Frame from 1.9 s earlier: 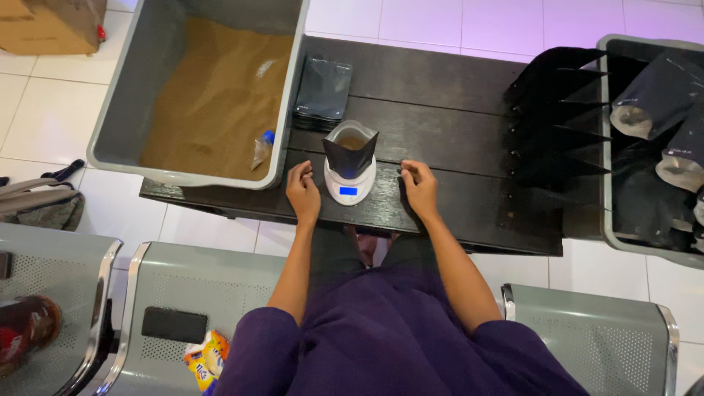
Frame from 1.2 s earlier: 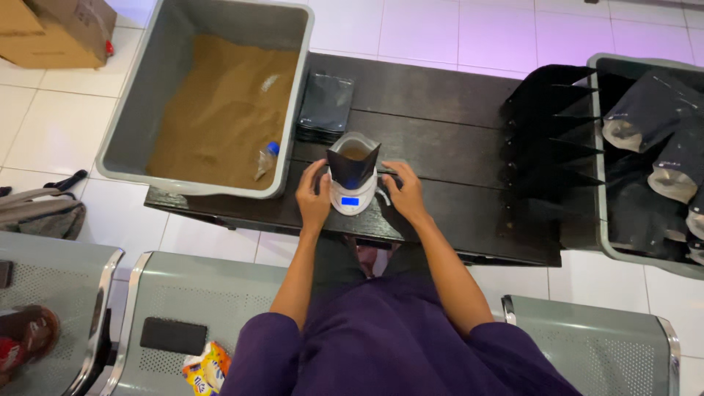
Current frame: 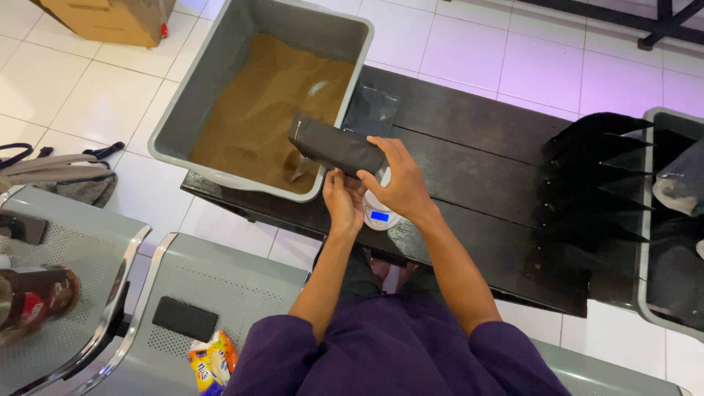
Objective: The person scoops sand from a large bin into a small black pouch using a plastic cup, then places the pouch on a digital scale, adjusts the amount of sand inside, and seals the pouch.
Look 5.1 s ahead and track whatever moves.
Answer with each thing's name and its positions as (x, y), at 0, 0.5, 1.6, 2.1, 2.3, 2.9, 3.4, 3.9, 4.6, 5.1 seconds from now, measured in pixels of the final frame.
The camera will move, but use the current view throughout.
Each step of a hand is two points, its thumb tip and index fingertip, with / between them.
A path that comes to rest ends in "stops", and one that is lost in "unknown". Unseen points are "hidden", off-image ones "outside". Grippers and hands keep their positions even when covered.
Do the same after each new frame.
black stand-up pouch: (337, 146) (340, 151) (386, 173) (386, 173) (389, 173) (351, 141) (340, 143) (345, 154) (392, 178) (389, 182)
left hand: (336, 166)/(342, 173) (330, 167)/(335, 168) (343, 179)/(346, 172) (356, 180)/(353, 167) (368, 175)/(368, 164) (345, 163)/(348, 165) (339, 163)/(343, 168) (335, 164)/(336, 164) (367, 176)/(370, 174) (339, 186)/(342, 176)
right hand: (362, 169)/(369, 136) (366, 188)/(381, 156) (422, 197)/(425, 185) (413, 191)/(413, 180) (407, 185)/(407, 180) (374, 176)/(388, 139) (358, 168)/(363, 129) (368, 193)/(376, 153) (388, 200)/(403, 171) (421, 203)/(431, 179)

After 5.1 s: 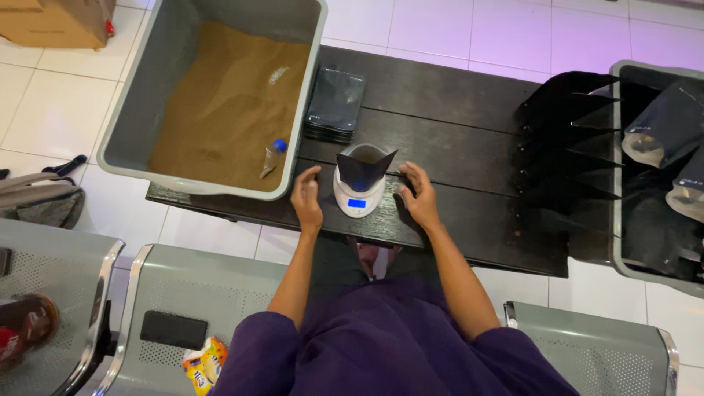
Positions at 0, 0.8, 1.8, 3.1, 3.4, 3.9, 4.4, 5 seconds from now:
black stand-up pouch: (364, 168) (364, 168) (296, 131) (361, 158) (363, 162) (362, 164) (362, 164) (380, 169)
left hand: (312, 180)/(314, 168) (334, 179)/(332, 163) (299, 154)/(300, 148) (335, 163)/(338, 158) (324, 169)/(328, 159) (314, 174)/(319, 166) (319, 176)/(323, 169) (365, 167)/(363, 160)
right hand: (400, 186)/(407, 161) (392, 183)/(391, 171) (332, 162)/(340, 120) (359, 183)/(374, 154) (382, 181)/(391, 155) (392, 183)/(394, 169) (394, 185)/(392, 172) (398, 167)/(399, 167)

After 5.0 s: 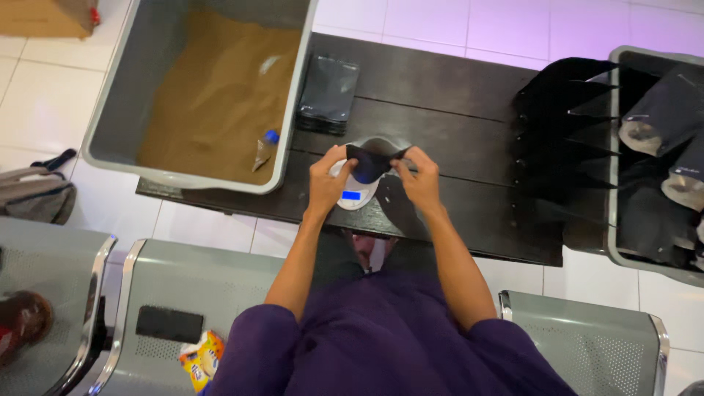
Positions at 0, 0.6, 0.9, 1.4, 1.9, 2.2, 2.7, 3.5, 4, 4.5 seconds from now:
black stand-up pouch: (373, 161) (441, 190) (446, 193) (453, 194) (454, 194) (454, 196) (452, 203) (455, 149) (506, 76) (499, 76)
left hand: (358, 159)/(356, 153) (423, 175)/(427, 171) (438, 191)/(444, 181) (455, 193)/(457, 184) (456, 191)/(458, 187) (450, 187)/(459, 183) (452, 199)/(456, 194) (449, 159)/(441, 141) (494, 97)/(481, 80) (450, 135)/(455, 115)
right hand: (391, 159)/(393, 159) (470, 185)/(466, 179) (458, 189)/(457, 184) (453, 190)/(460, 183) (456, 191)/(460, 190) (469, 194)/(468, 190) (455, 197)/(458, 195) (454, 162)/(475, 145) (468, 135)/(477, 120) (457, 136)/(462, 124)

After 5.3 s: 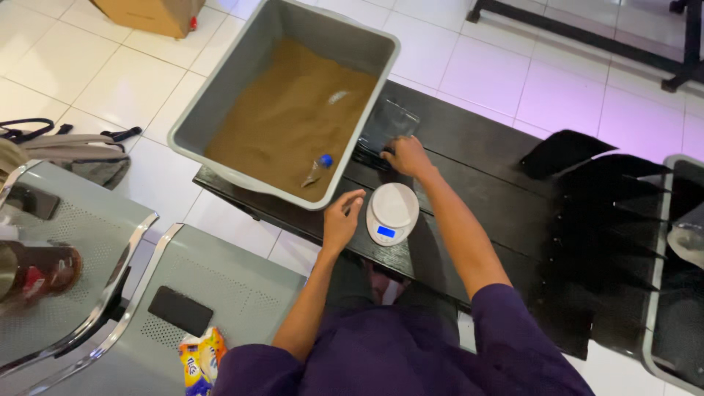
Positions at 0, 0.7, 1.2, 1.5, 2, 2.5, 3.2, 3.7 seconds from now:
black stand-up pouch: (388, 128) (416, 179) (435, 185) (431, 175) (424, 193) (421, 195) (428, 178) (438, 185)
left hand: (361, 200)/(364, 191) (389, 191)/(393, 186) (414, 199)/(385, 168) (443, 215)/(429, 178) (433, 211)/(433, 183) (439, 214)/(436, 187) (463, 206)/(474, 186) (480, 226)/(498, 212)
right hand: (380, 154)/(386, 148) (419, 214)/(417, 203) (465, 202)/(470, 199) (426, 222)/(440, 194) (436, 221)/(443, 198) (448, 219)/(448, 213) (473, 229)/(474, 201) (472, 230)/(470, 213)

